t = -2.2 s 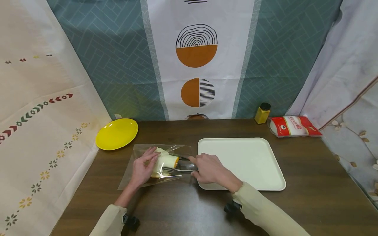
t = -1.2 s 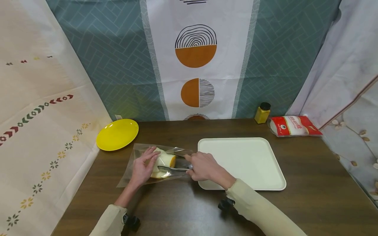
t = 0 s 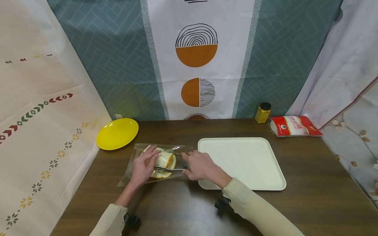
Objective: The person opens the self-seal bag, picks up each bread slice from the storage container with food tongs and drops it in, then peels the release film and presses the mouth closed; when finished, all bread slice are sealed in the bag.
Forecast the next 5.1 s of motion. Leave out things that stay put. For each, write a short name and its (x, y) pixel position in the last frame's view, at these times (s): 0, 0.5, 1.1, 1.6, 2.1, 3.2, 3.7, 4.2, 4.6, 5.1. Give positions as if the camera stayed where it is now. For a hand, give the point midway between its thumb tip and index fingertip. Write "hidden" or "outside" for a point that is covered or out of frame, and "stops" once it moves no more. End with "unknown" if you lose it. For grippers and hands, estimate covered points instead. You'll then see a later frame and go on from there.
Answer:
metal food tongs: (181, 165) (183, 165) (191, 167) (204, 167) (220, 166) (295, 170) (311, 177) (312, 179) (310, 180) (308, 179)
right hand: (180, 163) (181, 163) (190, 165) (204, 168) (218, 166) (297, 170) (312, 175) (314, 179) (312, 180) (311, 180)

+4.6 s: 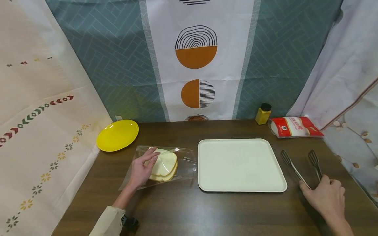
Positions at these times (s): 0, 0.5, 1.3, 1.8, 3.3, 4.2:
left hand: (156, 156) (156, 156) (156, 156) (156, 156) (159, 157) (168, 143)
right hand: (313, 182) (312, 182) (313, 181) (274, 181) (176, 180) (175, 182)

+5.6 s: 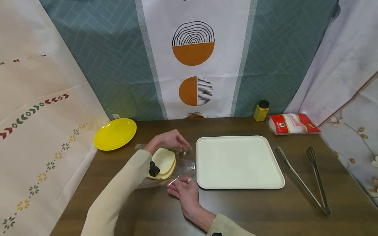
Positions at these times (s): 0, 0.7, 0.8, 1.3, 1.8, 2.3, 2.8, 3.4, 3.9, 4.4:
clear self-seal plastic bag: (165, 166) (164, 165) (162, 164) (159, 162) (160, 160) (170, 157) (192, 172) (207, 184) (212, 184) (214, 186)
bread slice: (161, 161) (158, 160) (156, 159) (153, 160) (154, 163) (165, 169) (190, 185) (205, 198) (209, 200) (212, 203)
bread slice: (162, 172) (161, 170) (159, 170) (159, 167) (161, 161) (170, 162) (194, 175) (208, 188) (213, 190) (216, 193)
left hand: (183, 148) (179, 141) (176, 138) (162, 127) (143, 126) (135, 136) (148, 155) (162, 168) (170, 171) (177, 173)
right hand: (174, 180) (173, 179) (173, 178) (177, 173) (184, 163) (197, 150) (228, 153) (246, 167) (249, 170) (250, 167)

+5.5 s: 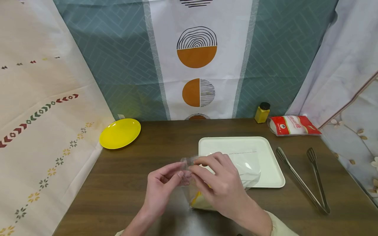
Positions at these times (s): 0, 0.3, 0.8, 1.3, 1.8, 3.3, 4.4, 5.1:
thin clear release film strip: hidden hidden hidden hidden hidden (215, 160) (260, 151) (290, 151)
left hand: (183, 170) (185, 170) (187, 173) (188, 176) (188, 176) (184, 172) stops
right hand: (189, 171) (180, 166) (183, 168) (184, 171) (187, 168) (229, 145) (292, 134) (335, 135)

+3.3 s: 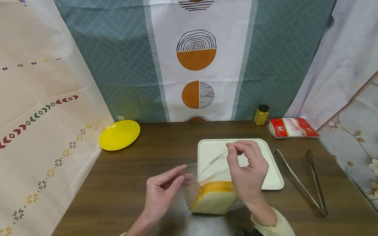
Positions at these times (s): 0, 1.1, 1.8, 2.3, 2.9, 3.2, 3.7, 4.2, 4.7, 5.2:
thin clear release film strip: (214, 161) (258, 152) (288, 152) (306, 154) (324, 164) (302, 178) (300, 202) (296, 203) (298, 209) (298, 209)
right hand: (228, 146) (290, 136) (333, 137) (357, 138) (351, 141) (303, 156) (300, 174) (297, 174) (298, 171) (257, 164)

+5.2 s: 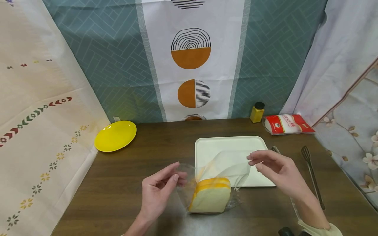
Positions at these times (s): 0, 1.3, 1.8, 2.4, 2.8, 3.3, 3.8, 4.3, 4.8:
right hand: (253, 162) (248, 160) (249, 163) (251, 169) (250, 169) (251, 168) (250, 169) (258, 166) (219, 166)

